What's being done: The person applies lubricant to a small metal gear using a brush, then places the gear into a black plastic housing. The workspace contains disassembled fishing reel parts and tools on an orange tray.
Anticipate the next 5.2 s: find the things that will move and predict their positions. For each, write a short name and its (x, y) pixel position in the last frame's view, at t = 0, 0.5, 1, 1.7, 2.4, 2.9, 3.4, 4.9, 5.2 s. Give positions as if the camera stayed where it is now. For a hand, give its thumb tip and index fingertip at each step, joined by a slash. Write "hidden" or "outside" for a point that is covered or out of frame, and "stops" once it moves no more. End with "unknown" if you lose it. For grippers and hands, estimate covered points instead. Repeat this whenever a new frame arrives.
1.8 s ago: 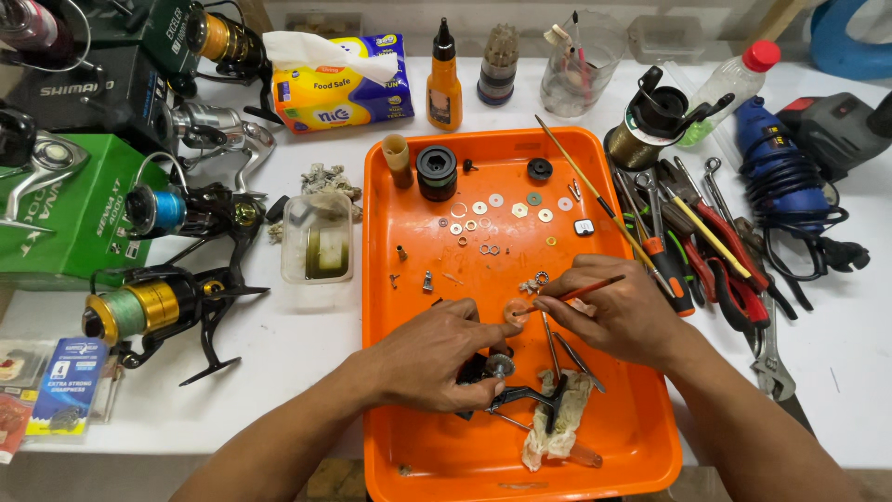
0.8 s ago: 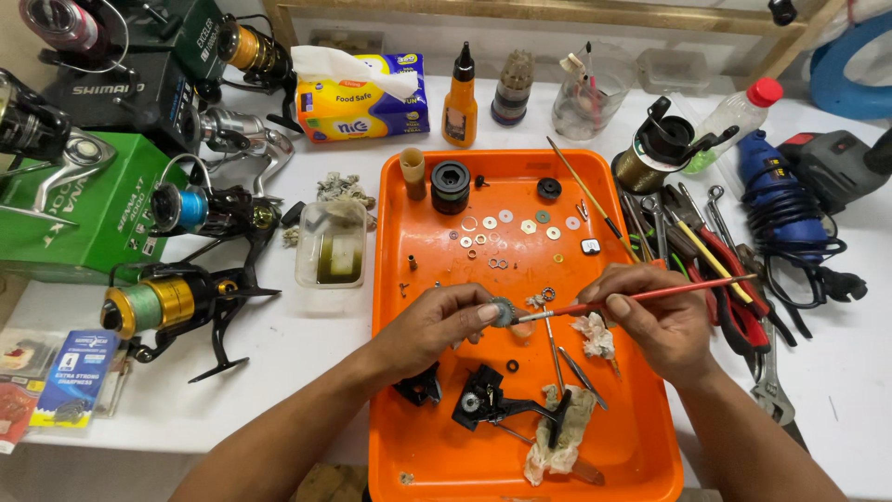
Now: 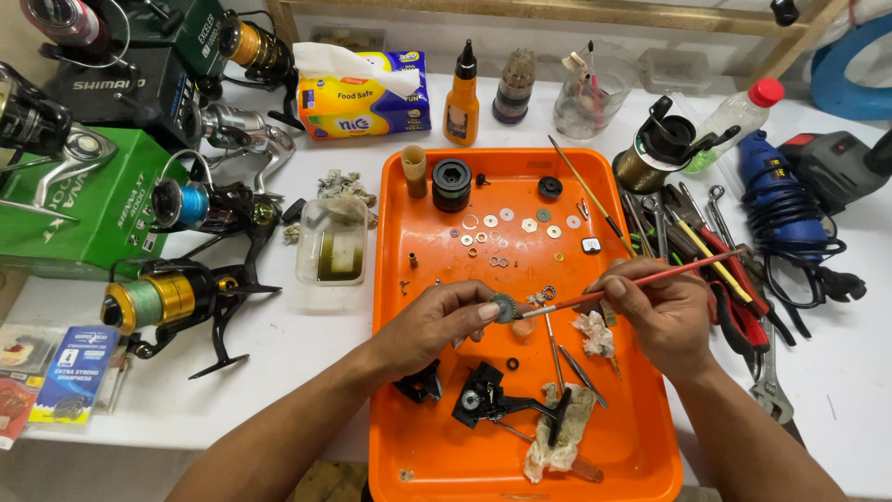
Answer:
small metal gear with shaft: (502, 310) (504, 313) (505, 319) (503, 317) (500, 323) (508, 331) (511, 334) (502, 326) (497, 322)
red-handled brush: (630, 284) (624, 275) (632, 267) (631, 282) (619, 283) (627, 297) (645, 294) (637, 332) (604, 394)
left hand: (495, 307)/(508, 313) (497, 316)/(511, 317) (507, 333)/(513, 321) (504, 336)/(511, 300) (501, 340)/(505, 304) (503, 342)/(509, 313) (509, 344)/(516, 313) (499, 338)/(483, 318) (497, 330)/(481, 315)
right hand: (604, 279)/(591, 291) (608, 269)/(594, 285) (623, 250)/(605, 277) (629, 271)/(608, 283) (625, 275)/(601, 283) (604, 294)/(591, 303) (613, 286)/(603, 296) (607, 335)/(591, 325) (555, 380)/(550, 358)

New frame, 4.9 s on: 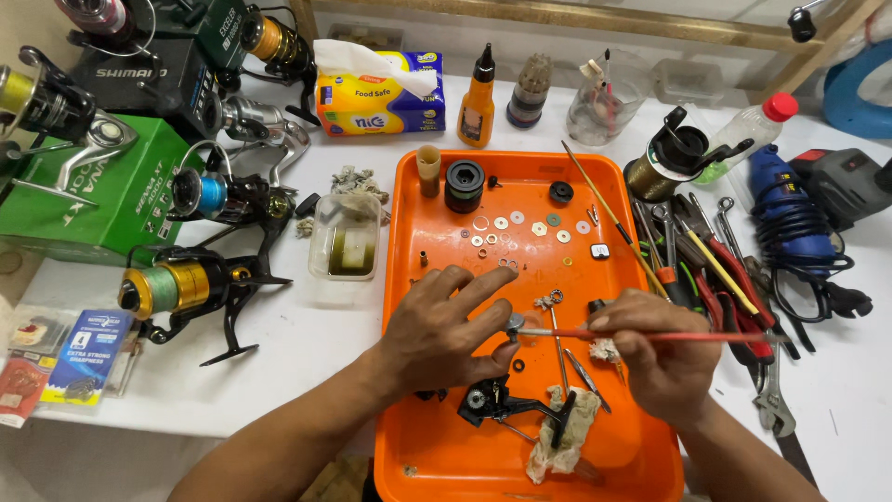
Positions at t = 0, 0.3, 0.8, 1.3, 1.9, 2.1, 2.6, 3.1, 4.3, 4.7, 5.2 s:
small metal gear with shaft: (513, 325) (509, 321) (511, 321) (519, 337) (509, 325) (498, 309) (512, 365) (508, 372) (510, 340) (514, 329) (512, 321)
red-handled brush: (648, 336) (615, 395) (639, 364) (619, 281) (599, 286) (622, 286) (602, 308) (593, 311) (652, 289) (637, 305) (633, 308)
left hand: (510, 337)/(495, 317) (508, 329)/(493, 314) (512, 328)/(493, 310) (523, 352)/(526, 314) (514, 350)/(519, 297) (509, 334)/(506, 291) (508, 388)/(507, 356) (510, 399)/(507, 365) (513, 365)/(507, 336) (517, 352)/(513, 319) (521, 343)/(512, 310)
right hand: (618, 338)/(602, 328) (566, 379)/(562, 357) (587, 354)/(584, 341) (621, 268)/(596, 283) (618, 270)/(588, 284) (635, 270)/(608, 283) (568, 304)/(565, 306) (561, 307)/(557, 305) (635, 281)/(613, 291) (624, 302)/(600, 308) (616, 303)/(596, 312)

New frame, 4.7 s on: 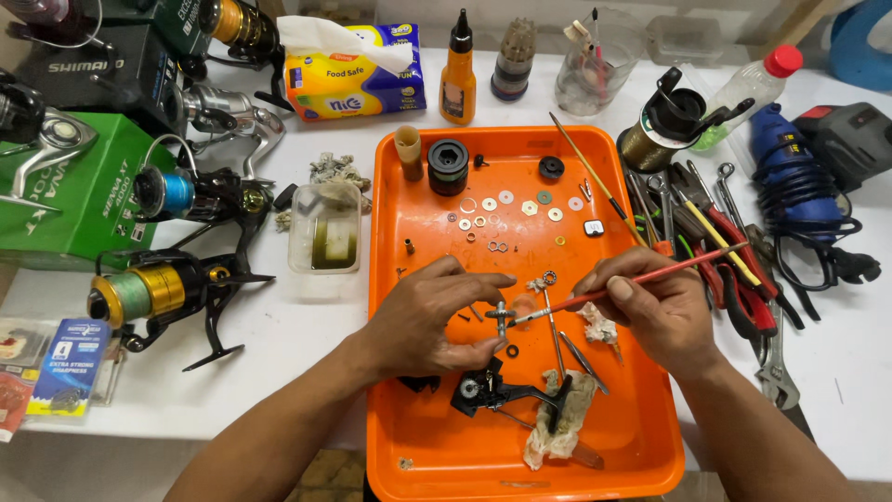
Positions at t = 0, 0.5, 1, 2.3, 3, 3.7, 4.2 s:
small metal gear with shaft: (500, 317) (497, 309) (496, 304) (494, 302) (485, 305) (500, 363) (499, 362)
red-handled brush: (629, 284) (624, 289) (629, 297) (632, 303) (677, 273) (585, 285) (590, 281)
left hand: (505, 340)/(500, 306) (507, 332)/(497, 297) (502, 328)/(499, 294) (501, 326)/(502, 291) (485, 330)/(488, 295) (501, 389)/(499, 356) (500, 388)/(496, 353)
right hand: (614, 282)/(590, 290) (606, 285)/(586, 294) (615, 295)/(592, 296) (609, 302)/(588, 304) (662, 266)/(637, 268) (552, 285)/(548, 288) (560, 280)/(559, 289)

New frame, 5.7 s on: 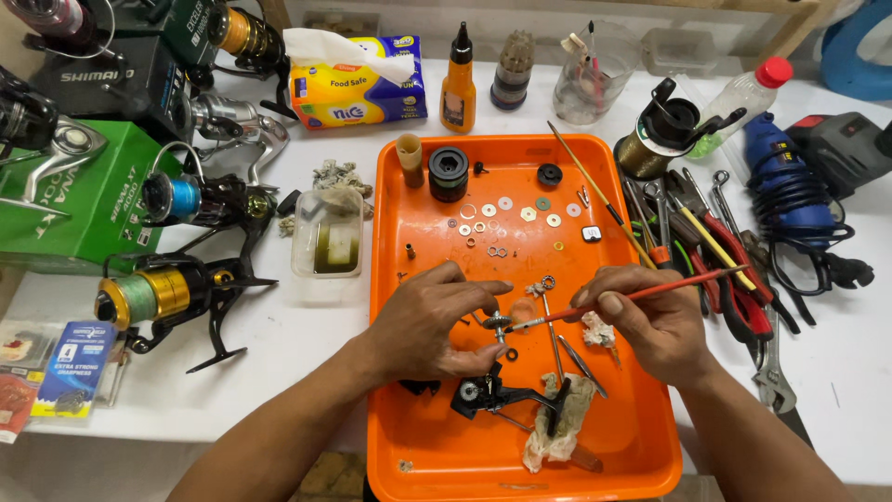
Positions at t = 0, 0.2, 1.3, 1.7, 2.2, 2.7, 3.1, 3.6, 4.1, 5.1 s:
small metal gear with shaft: (498, 323) (498, 325) (493, 302) (491, 299) (492, 295) (492, 292) (493, 298) (493, 315) stops
red-handled brush: (624, 298) (624, 302) (635, 303) (635, 305) (638, 304) (636, 305) (636, 308) (635, 303) (651, 299) (626, 318)
left hand: (504, 346)/(490, 315) (504, 348)/(490, 317) (497, 322)/(499, 295) (499, 318)/(498, 291) (499, 316)/(501, 284) (490, 310)/(503, 279) (492, 316)/(506, 285) (488, 336)/(505, 316) (485, 328)/(504, 304) (497, 330)/(488, 299)
right hand: (602, 295)/(581, 303) (598, 299)/(576, 310) (610, 302)/(580, 300) (612, 304)/(582, 302) (617, 301)/(587, 302) (619, 302)/(584, 301) (616, 304)/(586, 302) (628, 305)/(594, 301) (643, 296)/(618, 298) (605, 320)/(581, 313)

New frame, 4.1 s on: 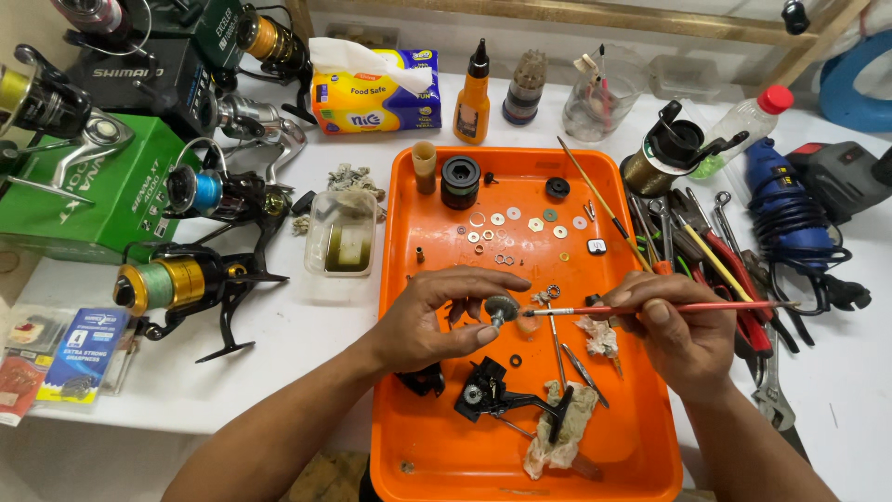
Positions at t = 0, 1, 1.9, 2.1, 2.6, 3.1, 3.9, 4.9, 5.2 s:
small metal gear with shaft: (500, 310) (502, 313) (505, 311) (503, 311) (501, 304) (506, 306) (512, 320) stops
red-handled brush: (658, 308) (634, 325) (644, 310) (640, 314) (654, 308) (649, 313) (651, 324) (650, 330) (649, 332)
left hand: (496, 329)/(515, 307) (507, 332)/(499, 301) (508, 335)/(513, 294) (508, 336)/(514, 294) (506, 327)/(513, 286) (505, 331)/(521, 289) (509, 347)/(527, 305) stops
right hand: (650, 304)/(625, 306) (614, 326)/(589, 319) (631, 305)/(601, 309) (620, 305)/(592, 311) (637, 296)/(605, 308) (634, 309)/(597, 315) (628, 320)/(593, 328) (624, 329)/(588, 331) (624, 328)/(586, 329)

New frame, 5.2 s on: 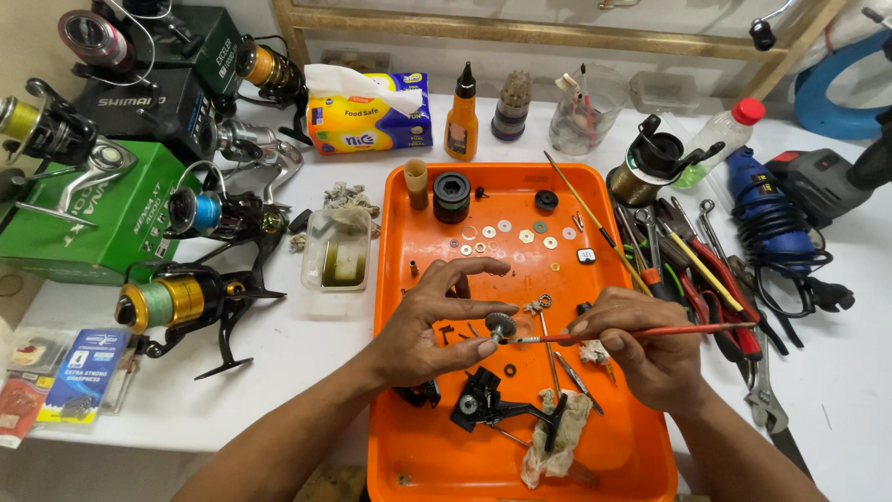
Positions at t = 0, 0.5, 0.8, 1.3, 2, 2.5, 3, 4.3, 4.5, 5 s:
small metal gear with shaft: (500, 326) (491, 322) (494, 323) (491, 317) (492, 322) (492, 326) (494, 371) (496, 372) (496, 372) (495, 307)
red-handled brush: (631, 333) (623, 333) (624, 332) (626, 332) (635, 330) (646, 296) (584, 311) (571, 321) (582, 314) (661, 322)
left hand: (498, 348)/(517, 309) (497, 355)/(510, 310) (494, 349)/(513, 305) (485, 330)/(509, 310) (483, 340)/(509, 319) (489, 347)/(494, 324) (492, 397)/(492, 365) (497, 399)/(495, 369) (497, 398)/(497, 368) (492, 325)/(509, 309)
right hand: (607, 330)/(572, 333) (600, 332)/(568, 332) (599, 333)/(568, 328) (612, 334)/(585, 326) (625, 333)/(592, 324) (621, 290)/(604, 294) (551, 304)/(550, 309) (544, 312)/(543, 318) (555, 308)/(553, 318) (643, 323)/(618, 314)

